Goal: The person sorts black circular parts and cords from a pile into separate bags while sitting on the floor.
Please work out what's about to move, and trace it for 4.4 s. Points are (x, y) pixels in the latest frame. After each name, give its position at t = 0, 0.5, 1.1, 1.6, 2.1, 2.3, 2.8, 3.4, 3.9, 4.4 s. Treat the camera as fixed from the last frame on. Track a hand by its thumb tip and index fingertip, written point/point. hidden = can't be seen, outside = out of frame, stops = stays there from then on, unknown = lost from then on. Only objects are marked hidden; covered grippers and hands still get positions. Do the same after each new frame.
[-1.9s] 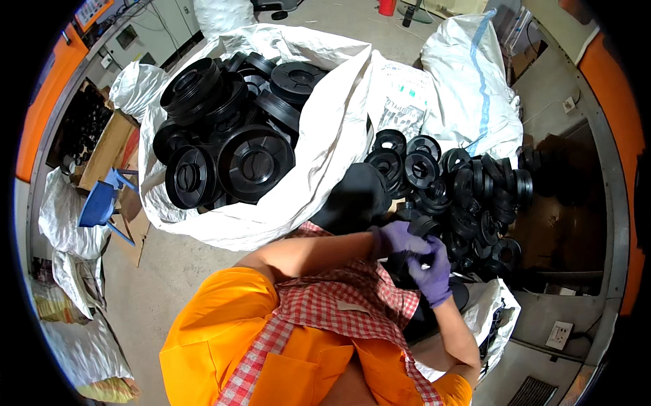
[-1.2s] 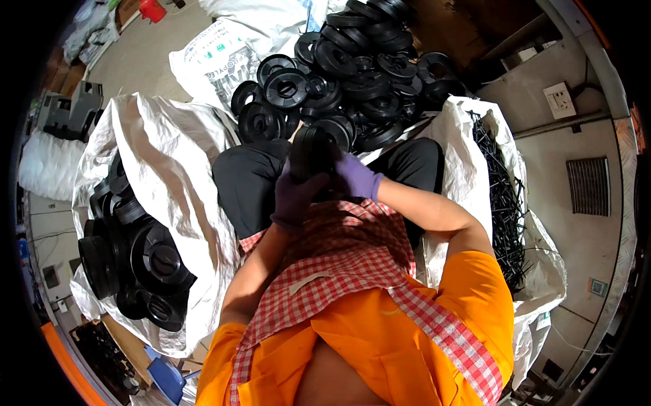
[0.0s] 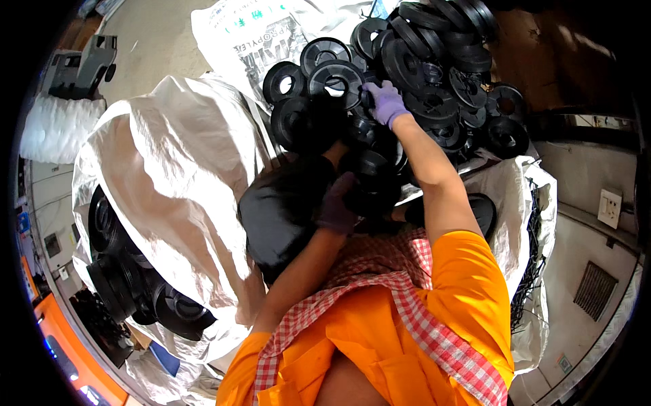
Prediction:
black round plastic lid: (368, 181) (372, 214) (373, 248) (374, 222) (382, 216) (378, 251) (376, 213) (373, 209) (82, 290) hidden
black round plastic lid: (435, 171) (435, 171) (435, 171) (435, 171) (435, 171) (435, 171) (435, 171) (435, 171) (433, 170) (342, 173)
left hand: (348, 176)/(354, 167) (371, 214)/(378, 198) (375, 238)/(383, 223) (378, 253)/(384, 216) (378, 239)/(385, 213) (379, 244)/(386, 225) (384, 240)/(383, 210) (387, 245)/(380, 213) (255, 227)/(209, 216) (339, 188)/(341, 171)
right hand: (371, 107)/(366, 85) (387, 224)/(374, 218) (379, 258)/(369, 242) (381, 225)/(381, 194) (382, 231)/(377, 209) (375, 259)/(366, 236) (381, 238)/(378, 203) (379, 223)/(379, 195) (431, 183)/(431, 161) (359, 130)/(350, 125)

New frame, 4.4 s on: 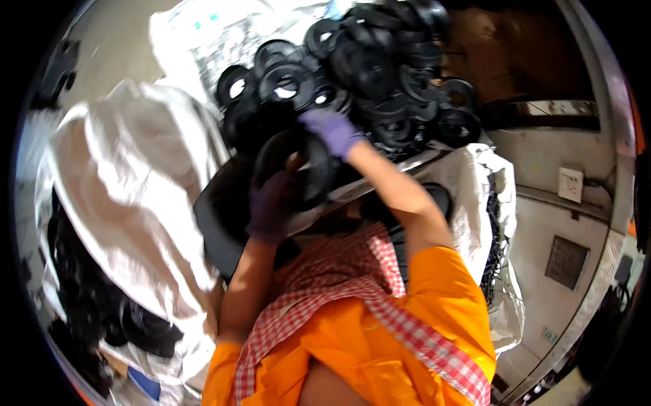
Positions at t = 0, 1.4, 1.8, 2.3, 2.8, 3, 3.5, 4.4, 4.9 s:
black round plastic lid: (294, 170) (326, 226) (338, 220) (335, 209) (69, 280) hidden hidden hidden hidden
black round plastic lid: (372, 71) (372, 71) (372, 71) (372, 71) (374, 71) (344, 76) (263, 144) (293, 149) (318, 181)
left hand: (292, 185)/(293, 168) (330, 235)/(328, 195) (342, 242)/(334, 206) (335, 230)/(323, 202) (236, 177)/(207, 149) (288, 152)/(286, 135) (275, 168)/(277, 159) (300, 173)/(301, 159) (338, 219)/(335, 200)
right hand: (311, 128)/(302, 124) (326, 222)/(314, 192) (327, 211)/(317, 183) (323, 218)/(313, 191) (367, 91)/(373, 80) (336, 121)/(339, 113) (303, 125)/(304, 120) (310, 167)/(313, 155) (341, 185)/(335, 174)

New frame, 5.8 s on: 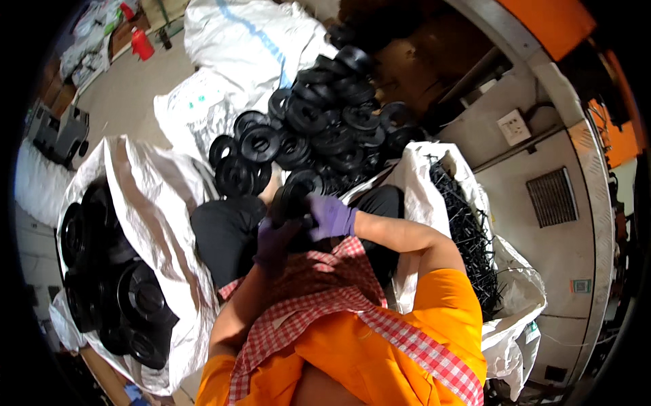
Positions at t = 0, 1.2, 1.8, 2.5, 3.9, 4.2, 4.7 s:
black round plastic lid: (290, 210) (288, 219) (296, 212) (281, 219) (258, 176) (256, 168) (272, 191)
left hand: (299, 223)/(297, 199) (289, 221)/(296, 215) (306, 239)/(286, 210) (308, 239)/(307, 220) (265, 214)/(250, 190) (262, 199)/(251, 179) (288, 213)/(288, 201)
right hand: (308, 231)/(298, 207) (301, 229)/(295, 210) (308, 212)/(296, 204) (308, 226)/(298, 210) (288, 197)/(281, 188) (277, 180)/(275, 165) (301, 213)/(288, 201)

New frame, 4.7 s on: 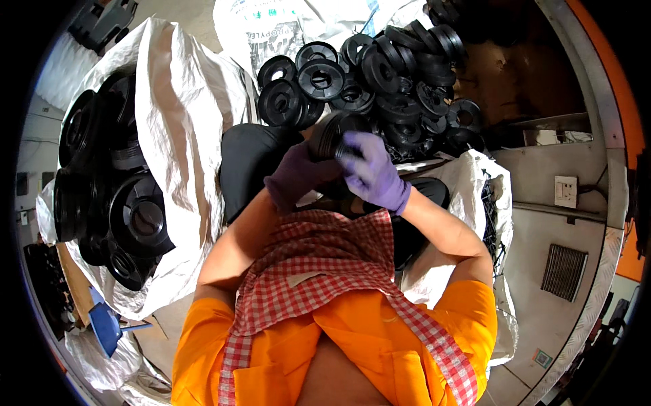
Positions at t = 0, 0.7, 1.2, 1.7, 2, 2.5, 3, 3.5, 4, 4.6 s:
black round plastic lid: (339, 144) (335, 182) (334, 188) (334, 162) (306, 128) hidden hidden hidden hidden hidden
black round plastic lid: (398, 108) (398, 108) (398, 108) (398, 108) (398, 108) (396, 102) (324, 101) (337, 130) (337, 177) (333, 160)
left hand: (338, 170)/(340, 155) (335, 174)/(342, 160) (337, 188)/(341, 165) (340, 186)/(332, 153) (299, 170)/(290, 147) (331, 129)/(328, 118) (334, 129)/(332, 117) (336, 148)/(338, 135) (330, 170)/(339, 166) (339, 183)/(338, 159)
right hand: (349, 174)/(344, 157) (350, 198)/(333, 190) (340, 195)/(335, 180) (350, 161)/(339, 168) (359, 143)/(354, 156) (398, 109)/(402, 95) (372, 120)/(375, 109) (353, 124)/(355, 118) (348, 188)/(331, 171) (338, 176)/(341, 152)

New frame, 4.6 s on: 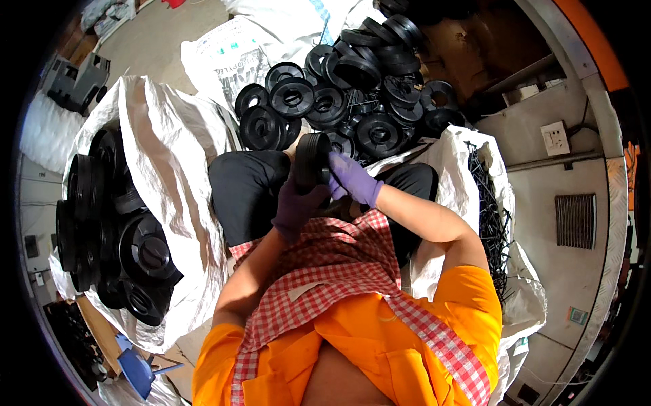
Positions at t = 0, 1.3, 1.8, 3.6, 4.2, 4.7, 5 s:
black round plastic lid: (378, 135) (312, 161) (321, 180) (71, 204) hidden hidden hidden
black round plastic lid: (337, 146) (337, 146) (337, 146) (337, 146) (295, 130) (320, 169) (325, 193)
left hand: (324, 187)/(318, 165) (309, 155)/(306, 147) (313, 166)/(323, 157) (266, 142)/(272, 132) (297, 137)/(303, 129) (321, 174)/(324, 156) (322, 187)/(333, 185)
right hand: (323, 181)/(323, 159) (347, 142)/(353, 137) (334, 191)/(332, 180) (358, 160)/(352, 156) (354, 136)/(364, 114) (335, 186)/(320, 161) (341, 213)/(328, 207)

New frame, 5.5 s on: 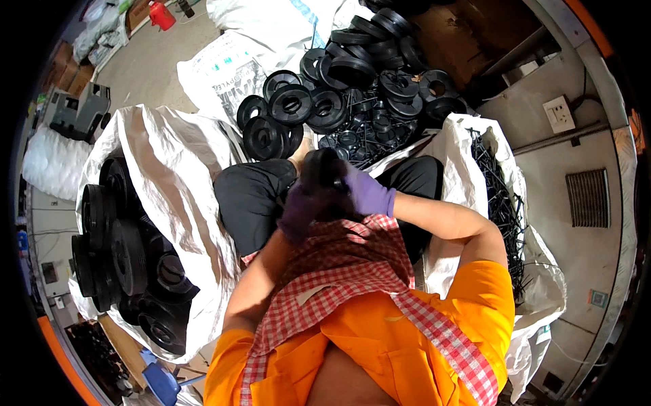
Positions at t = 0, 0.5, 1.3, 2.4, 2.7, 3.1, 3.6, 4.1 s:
black round plastic lid: (323, 179) (322, 192) (322, 177) (323, 183) (334, 173) (326, 170) hidden hidden
left hand: (333, 191)/(333, 176) (316, 193)/(330, 185) (336, 199)/(326, 173) (332, 199)/(325, 176) (341, 198)/(333, 175) (337, 195)/(323, 171) (195, 128)/(179, 127) (298, 139)/(289, 120)
right hand: (329, 188)/(325, 169) (328, 204)/(321, 182) (328, 173)/(316, 168) (337, 203)/(324, 174) (343, 153)/(315, 168) (329, 184)/(317, 165) (408, 99)/(412, 94) (417, 97)/(416, 90)

